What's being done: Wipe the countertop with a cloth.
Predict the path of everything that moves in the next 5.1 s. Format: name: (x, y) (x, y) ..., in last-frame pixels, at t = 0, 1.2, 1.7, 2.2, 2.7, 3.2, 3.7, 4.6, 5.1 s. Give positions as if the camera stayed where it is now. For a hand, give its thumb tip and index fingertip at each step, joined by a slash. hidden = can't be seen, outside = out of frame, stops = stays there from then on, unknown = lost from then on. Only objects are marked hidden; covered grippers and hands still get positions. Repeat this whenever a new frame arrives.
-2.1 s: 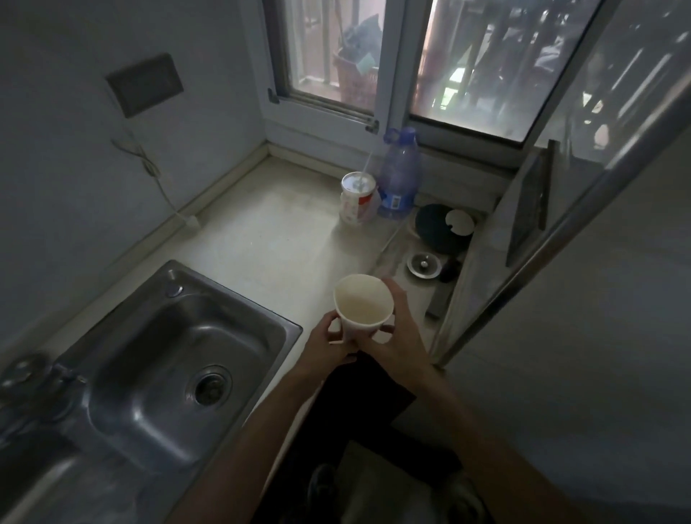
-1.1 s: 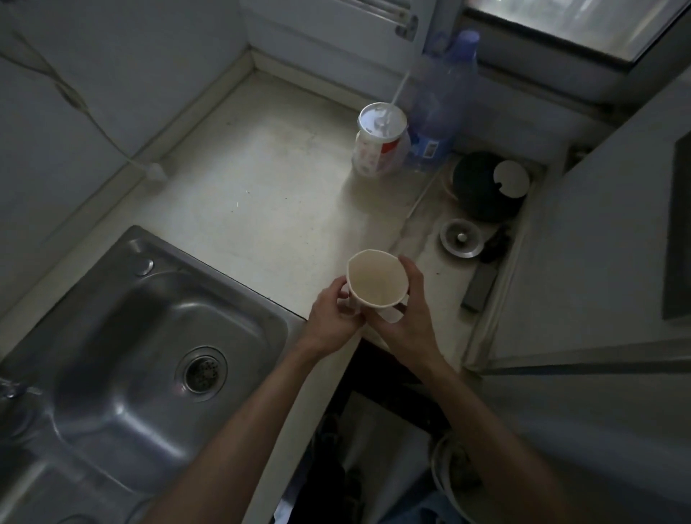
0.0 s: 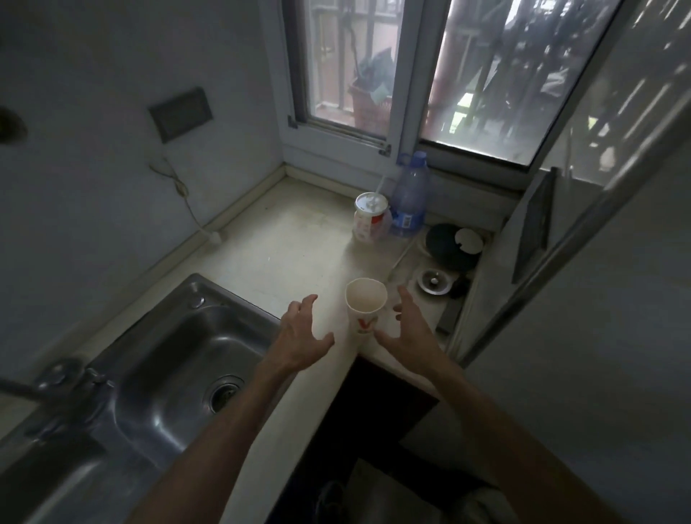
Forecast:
left hand: (334, 334)/(315, 295) outside outside unknown
right hand: (375, 328)/(394, 290) outside/(64, 495) outside unknown

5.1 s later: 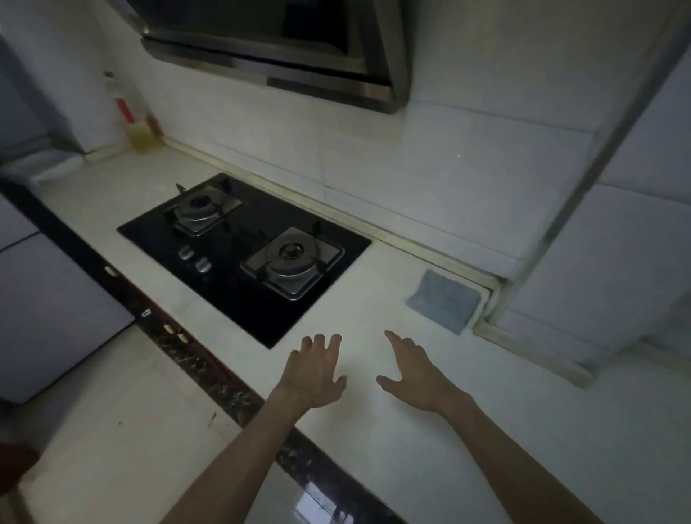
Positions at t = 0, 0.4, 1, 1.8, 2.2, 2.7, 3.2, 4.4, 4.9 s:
blue-gray cloth: (444, 300) (444, 300) (444, 300) (444, 298) (444, 302) (413, 358) (511, 442) (411, 413) (483, 433)
left hand: (346, 373)/(336, 335) (388, 358)/(389, 330) (370, 353)/(377, 324) stops
right hand: (376, 373)/(389, 327) (427, 380)/(454, 346) (417, 377)/(444, 351) (425, 292)/(438, 277) (418, 300)/(435, 284) (385, 358)/(404, 336) (471, 431)/(501, 412) (375, 410)/(400, 386) (443, 420)/(475, 399)

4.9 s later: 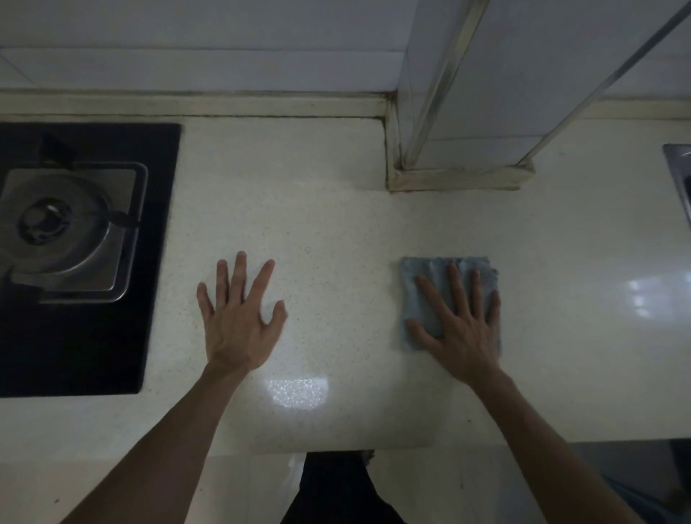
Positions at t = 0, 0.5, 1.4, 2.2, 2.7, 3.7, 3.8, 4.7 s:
blue-gray cloth: (450, 305) (349, 271) (490, 284) (363, 262) (342, 306) (337, 223) (336, 210) (340, 162)
right hand: (410, 324)/(429, 275) (307, 291)/(323, 245) (454, 299)/(477, 258) (322, 282)/(339, 233) (305, 328)/(322, 281) (299, 244)/(315, 202) (299, 230)/(314, 188) (305, 180)/(318, 142)

